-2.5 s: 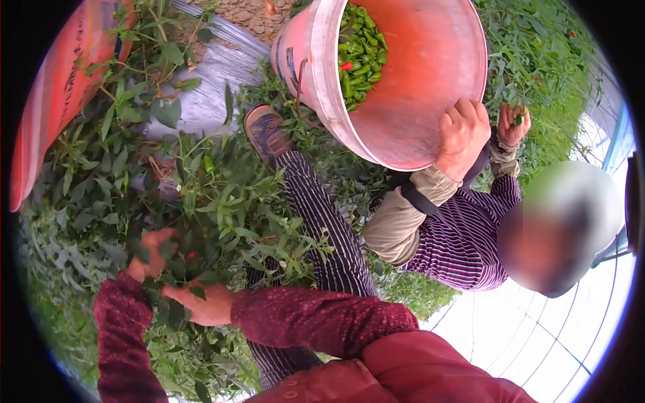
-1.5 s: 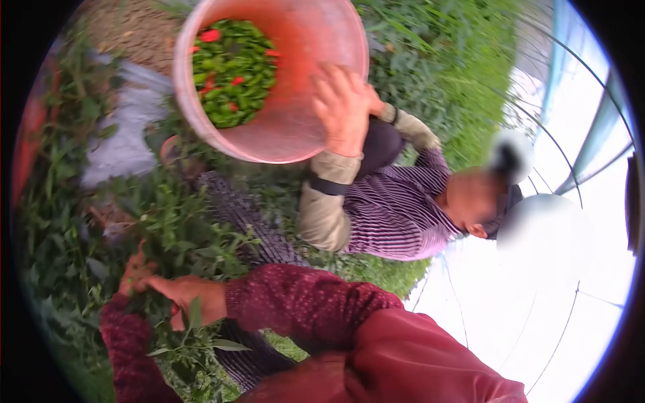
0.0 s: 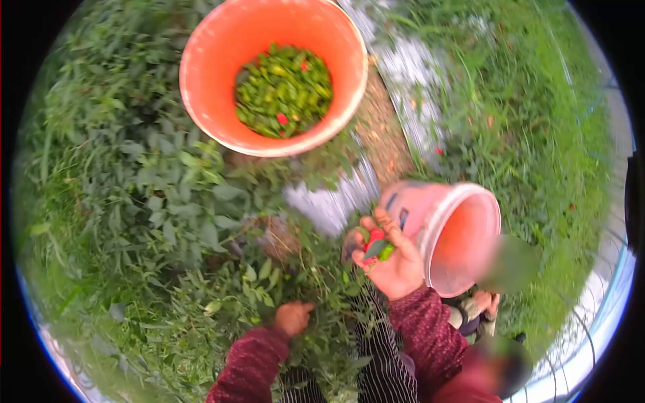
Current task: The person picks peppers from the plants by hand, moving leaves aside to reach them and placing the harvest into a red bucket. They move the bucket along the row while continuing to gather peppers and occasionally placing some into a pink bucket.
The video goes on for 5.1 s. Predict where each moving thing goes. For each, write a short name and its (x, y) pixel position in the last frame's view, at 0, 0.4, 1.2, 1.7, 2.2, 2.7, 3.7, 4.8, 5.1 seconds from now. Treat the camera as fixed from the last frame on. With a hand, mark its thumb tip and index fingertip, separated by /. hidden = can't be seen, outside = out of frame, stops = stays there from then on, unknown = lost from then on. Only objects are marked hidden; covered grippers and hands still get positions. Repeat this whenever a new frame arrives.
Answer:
leafy pepper plant branch: (277, 297) (271, 304) (273, 333) (263, 325) (263, 325) (263, 330) (280, 334) stops
left hand: (305, 316)/(312, 307) (303, 321)/(310, 310) (296, 333)/(300, 329) (289, 347)/(294, 335) (272, 324)/(263, 312) (278, 349)/(277, 346) (282, 285)/(282, 284) (276, 277)/(268, 276) (278, 280)/(268, 282)
right hand: (396, 231)/(379, 210) (312, 133)/(306, 117) (280, 315)/(270, 306) (287, 330)/(279, 321) (287, 339)/(278, 325) (282, 351)/(276, 345) (281, 352)/(283, 350) stops

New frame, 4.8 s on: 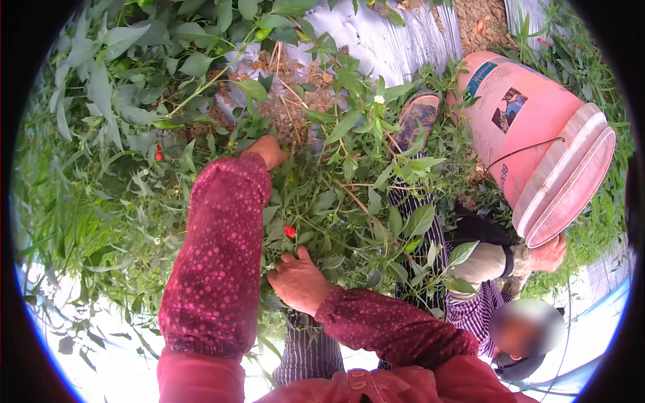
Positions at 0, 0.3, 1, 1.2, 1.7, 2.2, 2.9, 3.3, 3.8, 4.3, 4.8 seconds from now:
small handful of green peppers: hidden hidden (276, 155) (276, 154) (269, 121) hidden hidden hidden hidden hidden hidden
leafy pepper plant branch: (282, 257) (280, 255) (273, 251) (269, 249) (259, 252) (244, 249) (277, 243) (288, 252) (291, 245) (299, 253) (310, 262)
left hand: (284, 156)/(273, 153) (287, 161)/(272, 162) (284, 165)/(279, 159) (280, 163)/(276, 158) (280, 132)/(280, 115) unknown
right hand: (281, 286)/(285, 283) (281, 285)/(284, 282) (278, 285)/(281, 281) (276, 286)/(276, 279) (271, 283)/(269, 281) (265, 284)/(267, 284) (264, 275)/(251, 261) (304, 206)/(298, 198) (281, 181)/(278, 175) (301, 188)/(297, 183) (315, 208)/(312, 192)

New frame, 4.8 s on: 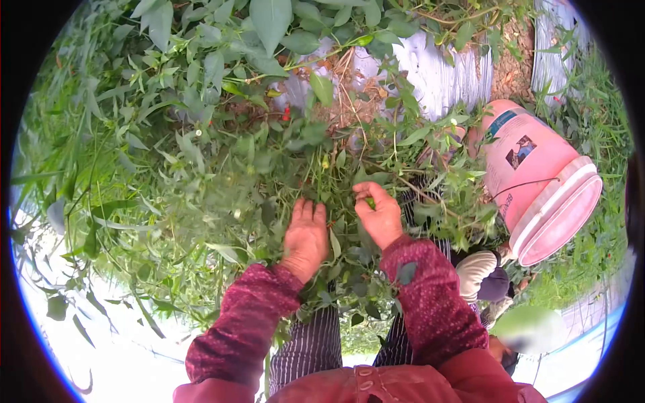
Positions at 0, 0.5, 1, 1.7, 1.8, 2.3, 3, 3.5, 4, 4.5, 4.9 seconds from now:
handful of green peppers: (370, 203) hidden hidden hidden hidden hidden hidden (373, 177) (328, 213) hidden hidden
leafy pepper plant branch: (341, 252) (330, 245) (332, 250) (336, 249) (331, 249) (307, 240) (337, 234) (349, 234) (351, 264) (324, 260) (322, 263)
left hand: (320, 232)/(317, 204) (302, 187)/(312, 172) (295, 176)/(291, 166) (312, 179)/(304, 171) (311, 177)/(304, 169) (282, 209)/(282, 195) (319, 203)/(318, 179) (323, 203)/(315, 180) (344, 242)/(336, 222) (357, 260)/(352, 241) (293, 271)/(290, 254)
right hand: (357, 202)/(357, 188) (348, 212)/(337, 206) (352, 212)/(338, 203) (354, 218)/(339, 205) (352, 217)/(338, 204) (312, 213)/(302, 195) (345, 194)/(339, 184) (362, 183)/(361, 172) (325, 222)/(316, 212) (309, 237)/(321, 223) (305, 237)/(310, 227)

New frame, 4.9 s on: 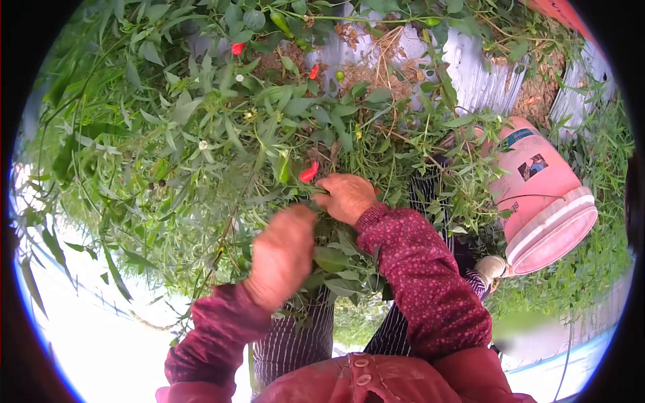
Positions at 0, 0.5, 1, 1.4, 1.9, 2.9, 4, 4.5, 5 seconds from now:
small bunch of red and green peppers: (307, 172) (318, 177) (288, 137) (236, 104) (266, 114) (317, 134) (259, 177) (309, 189) (435, 87)
leafy pepper plant branch: (331, 232) (328, 239) (333, 224) (342, 225) (337, 223) (325, 232) (313, 244) (354, 242) (339, 243)
left hand: (306, 234)/(309, 213) (314, 194)/(318, 162) (308, 134)/(300, 134) (259, 108)/(256, 111) (307, 191)/(319, 166) (309, 107)/(309, 117) (252, 147)/(259, 142) (293, 149)/(302, 133) (402, 114)/(388, 73)
right hand: (317, 200)/(323, 191) (321, 202)/(321, 190) (334, 189)/(330, 181) (345, 188)/(339, 181) (337, 191)/(335, 182) (324, 206)/(323, 191) (329, 223)/(323, 179) (338, 204)/(346, 154) (355, 227)/(345, 196)

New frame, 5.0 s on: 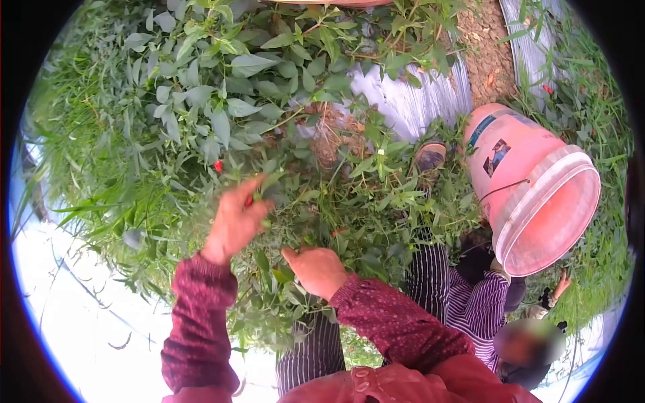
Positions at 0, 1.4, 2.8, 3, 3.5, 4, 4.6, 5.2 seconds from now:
handful of green peppers: hidden hidden hidden hidden (284, 223) (311, 190) (304, 199) (283, 233)
leafy pepper plant branch: (280, 277) (270, 259) (287, 277) (277, 272) (291, 253) stops
left hand: (269, 205)/(268, 179) (257, 235)/(263, 234) (285, 278)/(285, 274) (266, 293)/(265, 286) (279, 282)/(275, 270) (243, 241)/(242, 232) (241, 197)/(252, 170) (281, 193)/(282, 192)
right hand: (303, 267)/(293, 249) (276, 249)/(273, 233) (293, 260)/(281, 241) (291, 262)/(279, 243) (275, 214)/(273, 196) (332, 169)/(310, 163) (303, 188)/(297, 177) (283, 238)/(274, 224)

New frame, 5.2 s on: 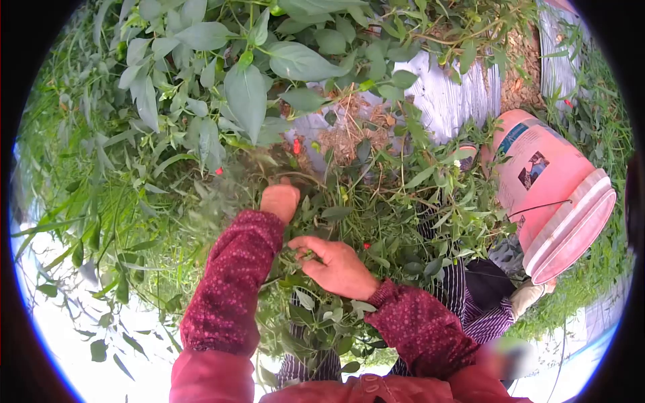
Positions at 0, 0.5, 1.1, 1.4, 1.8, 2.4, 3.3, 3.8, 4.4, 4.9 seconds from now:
handful of green peppers: (307, 256) (311, 248) (329, 241) (326, 238) (329, 240) (346, 225) (374, 181) (373, 164) hidden hidden
small bunch of red and green peppers: hidden hidden (283, 178) (268, 198) (240, 168) (202, 212) hidden hidden hidden hidden
left hand: (287, 196)/(287, 194) (298, 153)/(287, 155) (281, 148)/(284, 147) (261, 163)/(261, 162) (224, 133)/(233, 136) (189, 184)/(204, 195) (381, 205)/(366, 157) (375, 177)/(371, 141) unknown
right hand: (307, 263)/(294, 244) (309, 256)/(300, 240) (319, 229)/(310, 215) (318, 225)/(310, 212) (320, 226)/(312, 212) (344, 206)/(331, 193) (424, 177)/(373, 151) (453, 173)/(404, 137) (330, 217)/(309, 194) (298, 270)/(289, 217)

